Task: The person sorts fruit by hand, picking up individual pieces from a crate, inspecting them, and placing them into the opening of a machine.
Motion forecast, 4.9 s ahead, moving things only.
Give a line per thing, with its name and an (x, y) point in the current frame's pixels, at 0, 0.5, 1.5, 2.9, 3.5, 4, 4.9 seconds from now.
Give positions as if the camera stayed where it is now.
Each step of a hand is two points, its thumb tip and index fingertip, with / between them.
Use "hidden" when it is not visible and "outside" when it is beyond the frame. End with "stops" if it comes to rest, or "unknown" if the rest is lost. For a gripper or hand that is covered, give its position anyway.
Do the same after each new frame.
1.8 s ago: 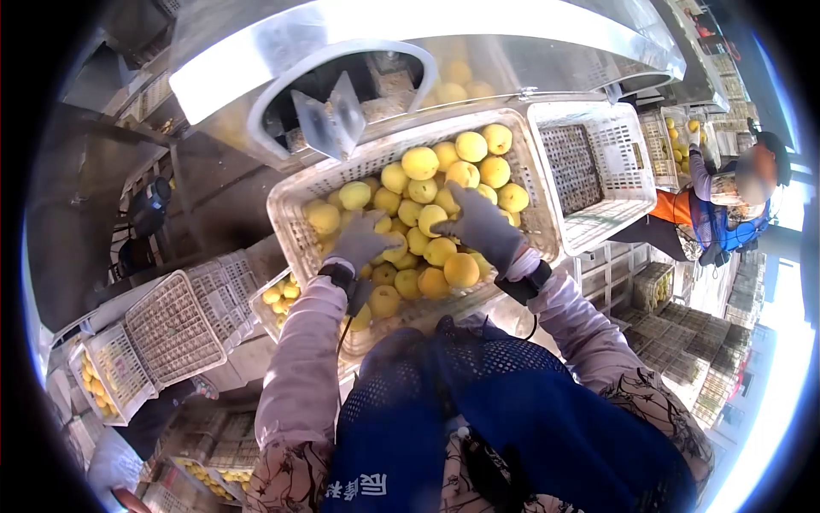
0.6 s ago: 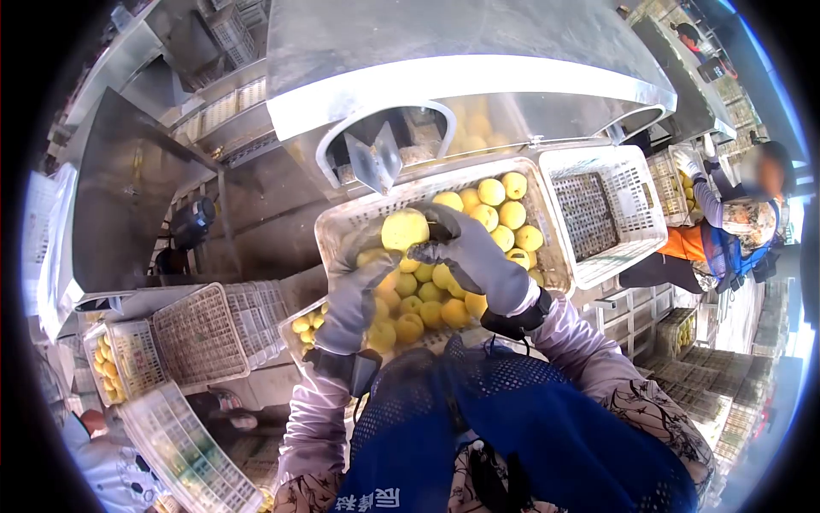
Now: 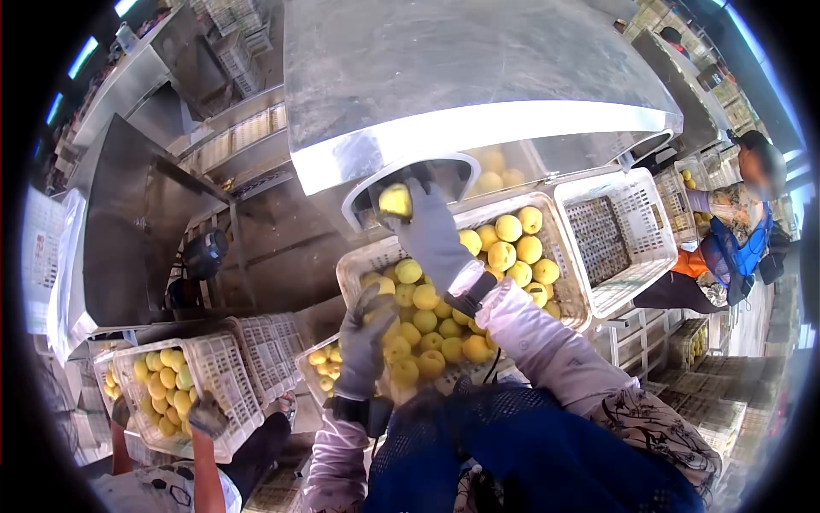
yellow peach: (378, 290) (397, 277) (396, 182) hidden hidden hidden hidden
yellow peach: hidden hidden hidden (426, 254) (395, 175) hidden hidden
yellow peach: hidden hidden hidden (387, 301) (374, 330) (397, 268) (390, 182)
left hand: (391, 312)/(379, 285) (391, 280)/(386, 256) (430, 334)/(419, 309) (403, 289)/(406, 257) (361, 313)/(375, 293) (398, 272)/(385, 242) (404, 316)/(404, 294)
right hand: (384, 216)/(404, 174) (400, 298)/(402, 232) (371, 199)/(405, 166) (419, 282)/(425, 221) (375, 194)/(403, 157) (411, 299)/(413, 232) (371, 200)/(403, 170)

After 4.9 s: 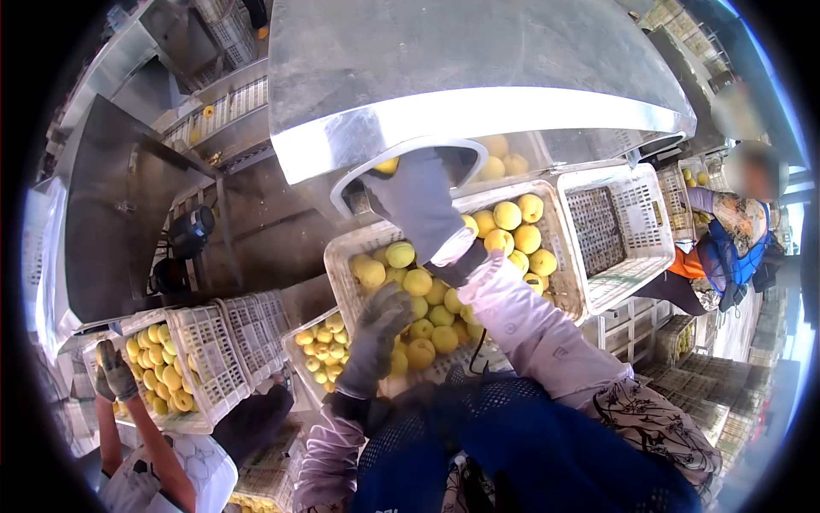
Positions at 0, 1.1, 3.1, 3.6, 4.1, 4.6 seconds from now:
yellow peach: (498, 242) (507, 218) hidden hidden hidden hidden
yellow peach: hidden (479, 222) (375, 293) (400, 259) (390, 180) (389, 186)
left hand: (395, 308)/(396, 284) (488, 219)/(480, 217) (365, 275)/(376, 252) (373, 236)/(389, 235) (338, 290)/(363, 287) (373, 210)/(362, 185)
right hand: (364, 184)/(400, 151) (502, 220)/(504, 207) (393, 220)/(407, 170) (401, 287)/(398, 220) (379, 199)/(403, 162) (385, 205)/(403, 167)

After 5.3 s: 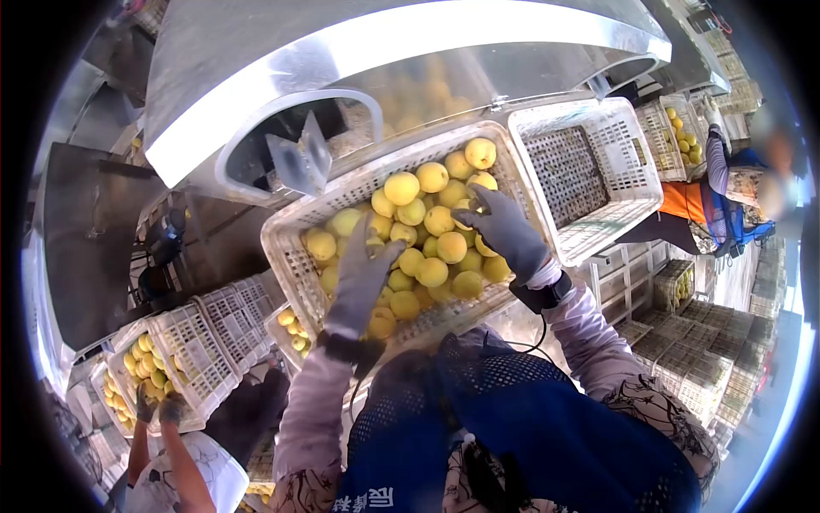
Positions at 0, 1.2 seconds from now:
yellow peach: (466, 213) (371, 252)
left hand: (395, 245)/(373, 217) (366, 276)/(355, 232)
right hand: (454, 215)/(467, 185) (376, 286)/(366, 202)

